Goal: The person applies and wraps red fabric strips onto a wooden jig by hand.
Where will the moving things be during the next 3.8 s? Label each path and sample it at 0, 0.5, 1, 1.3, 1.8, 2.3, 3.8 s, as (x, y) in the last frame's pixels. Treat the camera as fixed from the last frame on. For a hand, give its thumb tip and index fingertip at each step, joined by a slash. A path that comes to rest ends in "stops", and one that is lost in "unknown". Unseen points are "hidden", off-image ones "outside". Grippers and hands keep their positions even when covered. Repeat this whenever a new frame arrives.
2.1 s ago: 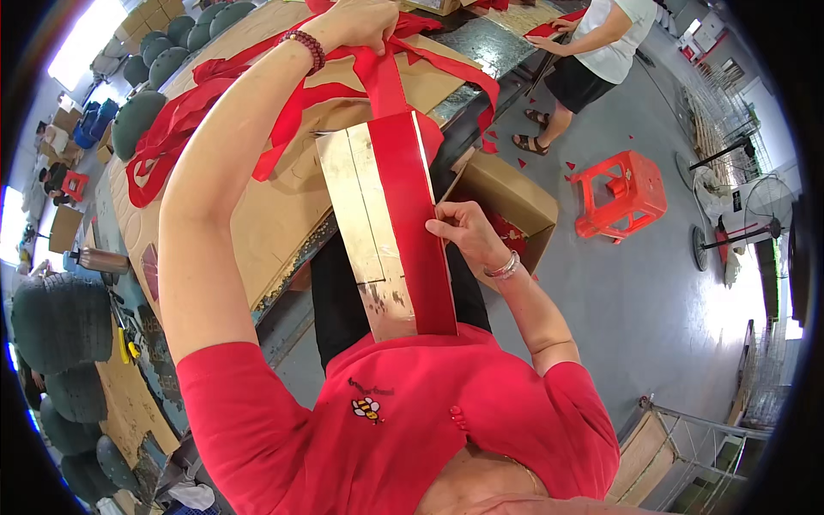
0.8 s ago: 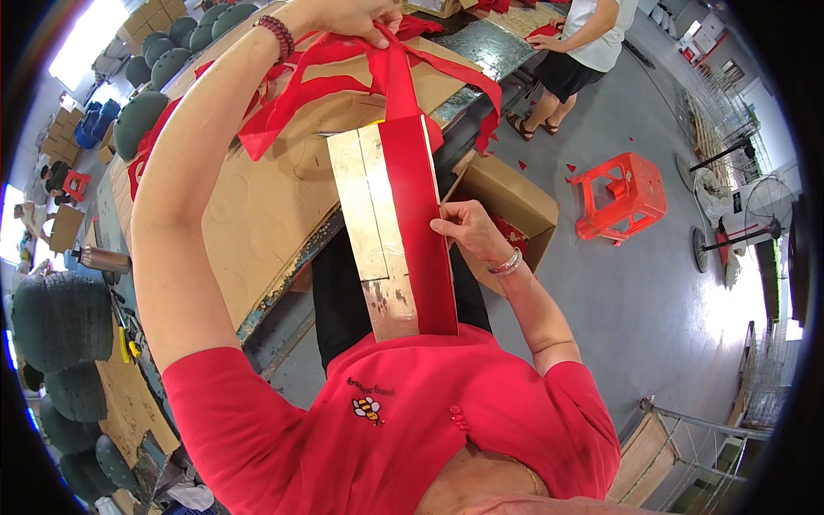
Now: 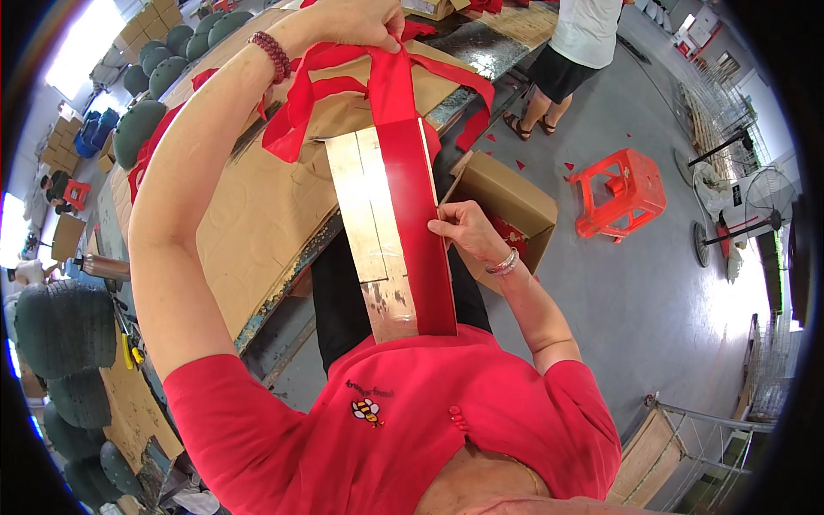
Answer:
flat wooden jig board: (389, 232) (395, 229) (401, 182) (412, 155) (398, 172) (392, 184) (395, 186)
long red fabric strip: (416, 219) (422, 217) (428, 185) (437, 162) (420, 176) (412, 191) (414, 192)
left hand: (387, 48)/(383, 41) (417, 92)/(413, 75) (419, 180)/(414, 176) (412, 219)/(415, 215) (401, 251)/(401, 244) (399, 285)/(391, 269) (391, 278)/(388, 275)
right hand: (429, 226)/(434, 234) (429, 217)/(436, 227) (441, 157)/(446, 171) (456, 140)/(457, 152) (441, 155)/(440, 161) (432, 169)/(430, 170) (442, 166)/(433, 168)

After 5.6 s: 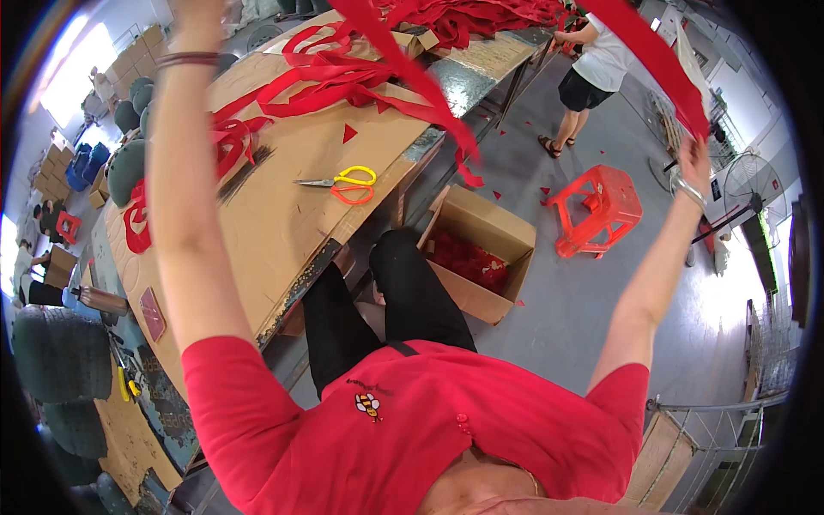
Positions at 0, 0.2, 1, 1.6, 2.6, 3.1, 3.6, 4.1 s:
flat wooden jig board: (657, 58) (521, 28) (466, 110) (451, 112) (421, 135) (415, 119) (418, 118) (402, 151)
long red fabric strip: (650, 54) (526, 39) (472, 135) (459, 140) (446, 162) (434, 148) (433, 151) (431, 167)
left hand: outside (59, 145)/(47, 143) (423, 192)/(423, 179) (415, 206)/(413, 196) (407, 237)/(404, 223) (391, 249)/(386, 236) (387, 274)/(384, 260) (377, 238)/(379, 227)
right hand: (698, 135)/(696, 128) (601, 99)/(601, 94) (520, 112)/(519, 116) (503, 112)/(502, 114) (472, 122)/(465, 118) (470, 112)/(466, 107) (472, 110)/(468, 109) (440, 128)/(427, 126)

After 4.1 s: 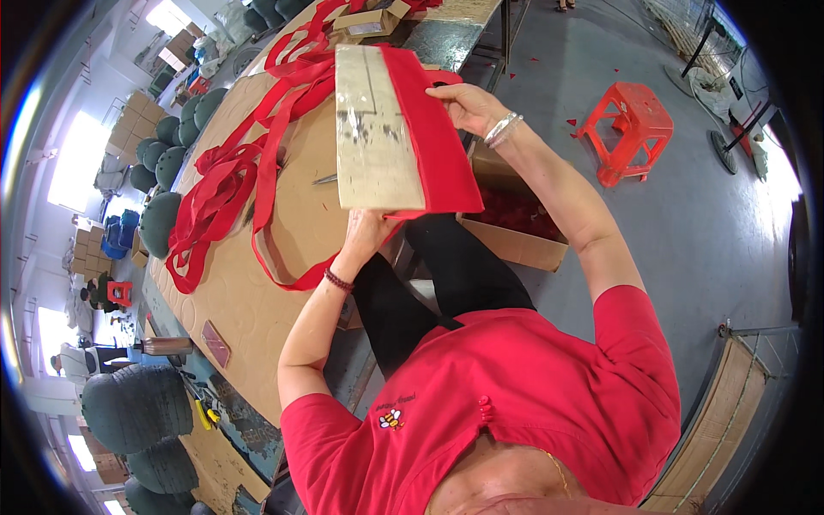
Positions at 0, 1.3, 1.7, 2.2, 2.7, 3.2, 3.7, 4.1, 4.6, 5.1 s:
flat wooden jig board: (399, 122) (364, 256) (364, 256) (362, 257) (362, 257) (366, 257) (370, 258) (376, 259) (419, 264) (411, 234)
long red fabric strip: (434, 129) (372, 230) (369, 232) (366, 233) (366, 233) (369, 231) (370, 231) (378, 236) (439, 256) (430, 230)
left hand: (403, 214)/(403, 203) (225, 124)/(228, 99) (218, 135)/(219, 110) (213, 135)/(208, 112) (209, 134)/(205, 113) (209, 134)/(206, 111) (225, 129)/(226, 105) (273, 139)/(280, 116) (372, 238)/(397, 202) (428, 253)/(416, 232)
right hand: (429, 88)/(416, 90) (395, 231)/(411, 224) (397, 238)/(414, 229) (398, 238)/(415, 230) (399, 237)/(414, 231) (401, 236)/(409, 234) (402, 234)/(401, 233) (404, 235)/(406, 233) (423, 233)/(426, 231) (426, 214)/(431, 213)

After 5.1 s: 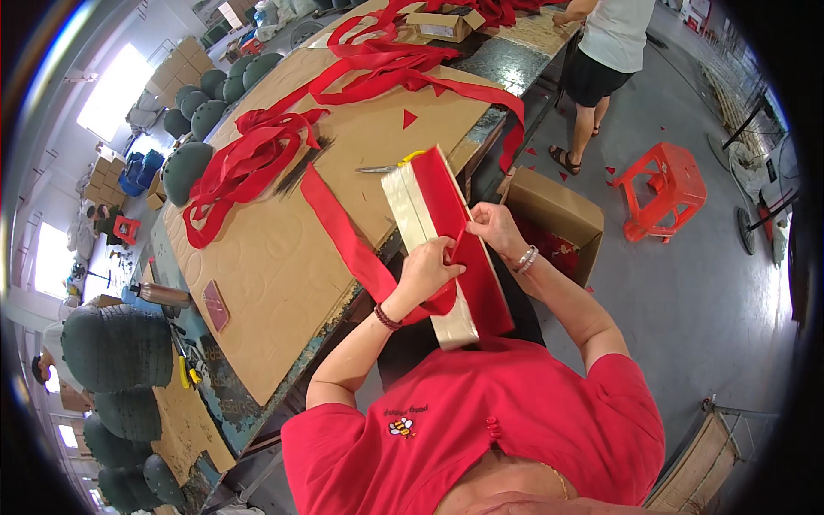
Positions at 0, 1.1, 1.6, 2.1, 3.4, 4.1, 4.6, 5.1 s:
flat wooden jig board: (445, 245) (450, 143) (448, 144) (455, 137) (448, 140) (445, 156) (446, 143) (439, 164)
long red fabric strip: (466, 245) (465, 159) (463, 158) (462, 155) (461, 155) (463, 170) (465, 158) (460, 173)
left hand: (461, 267)/(453, 243) (456, 257)/(452, 238) (404, 274)/(405, 266) (381, 257)/(387, 250) (363, 309)/(373, 284) (422, 316)/(412, 305) (448, 251)/(447, 250) (447, 264)/(449, 259)
right hand: (465, 229)/(470, 228) (486, 136)/(492, 137) (488, 137)/(490, 137) (485, 132)/(491, 134) (487, 132)/(488, 132) (483, 145)/(485, 145) (484, 129)/(485, 131) (477, 153)/(478, 153)

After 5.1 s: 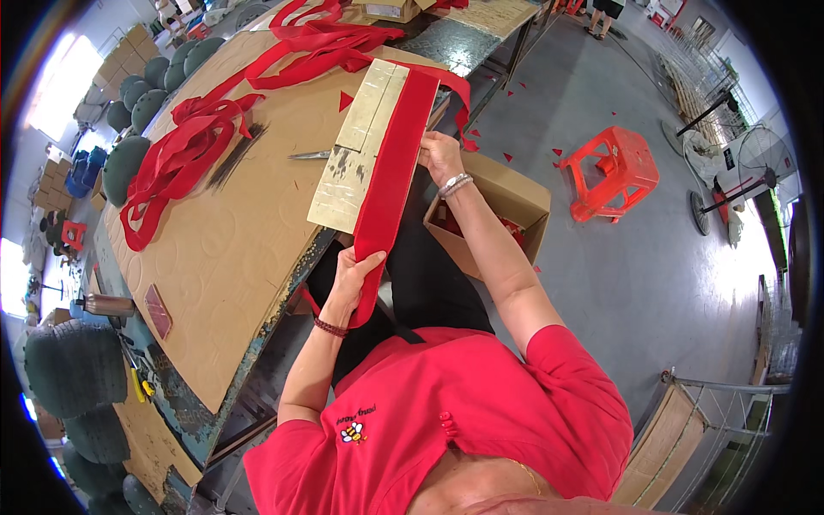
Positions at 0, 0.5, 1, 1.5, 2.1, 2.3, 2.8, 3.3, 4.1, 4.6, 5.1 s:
flat wooden jig board: (375, 148) (371, 157) (374, 158) (375, 156) (379, 151) (381, 153) (381, 155) (382, 155) (426, 119) (568, 66) (471, 152)
long red fabric strip: (397, 157) (394, 163) (396, 165) (398, 165) (404, 167) (404, 167) (404, 171) (405, 170) (454, 161) (541, 191) (502, 178)
left hand: (384, 254)/(386, 249) (380, 250)/(380, 249) (383, 251)/(386, 248) (388, 252)/(391, 248) (393, 253)/(396, 245) (385, 247)/(389, 250) (379, 243)/(387, 251) (393, 254)/(397, 252) (385, 258)/(380, 250) (388, 253)/(393, 233) (287, 174)/(294, 159)
right hand: (416, 136)/(417, 135) (418, 138)/(414, 138) (423, 140)/(412, 139) (425, 136)/(416, 137) (424, 135)/(420, 135) (425, 137)/(421, 137) (426, 138)/(421, 139) (426, 137)/(423, 138) (445, 98)/(432, 102) (536, 24)/(518, 23) (497, 114)/(484, 105)

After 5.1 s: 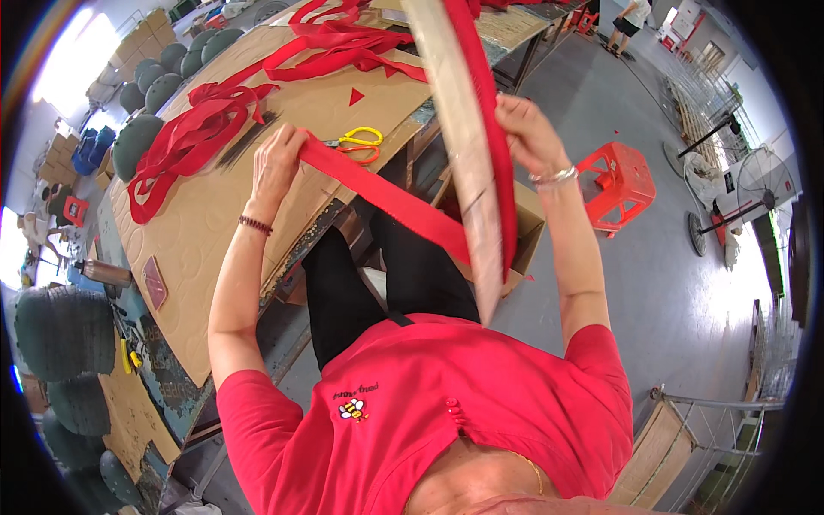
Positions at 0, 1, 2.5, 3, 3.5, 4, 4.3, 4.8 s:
flat wooden jig board: (469, 142) (359, 231) (356, 232) (370, 251) (371, 225) (348, 235) (349, 234) (357, 231)
long red fabric strip: (496, 167) (384, 217) (378, 215) (401, 240) (394, 221) (366, 234) stops
left hand: (297, 153)/(305, 139) (296, 115)/(307, 101) (304, 134)/(324, 111) (357, 184)/(351, 132) (371, 194)/(370, 171) (347, 216)/(351, 201) (348, 214)/(353, 200) (353, 222)/(357, 198)
right hand: (494, 108)/(482, 100) (401, 218)/(399, 217) (400, 225)/(397, 224) (402, 226)/(399, 226) (396, 201)/(398, 203) (370, 223)/(376, 220) stops

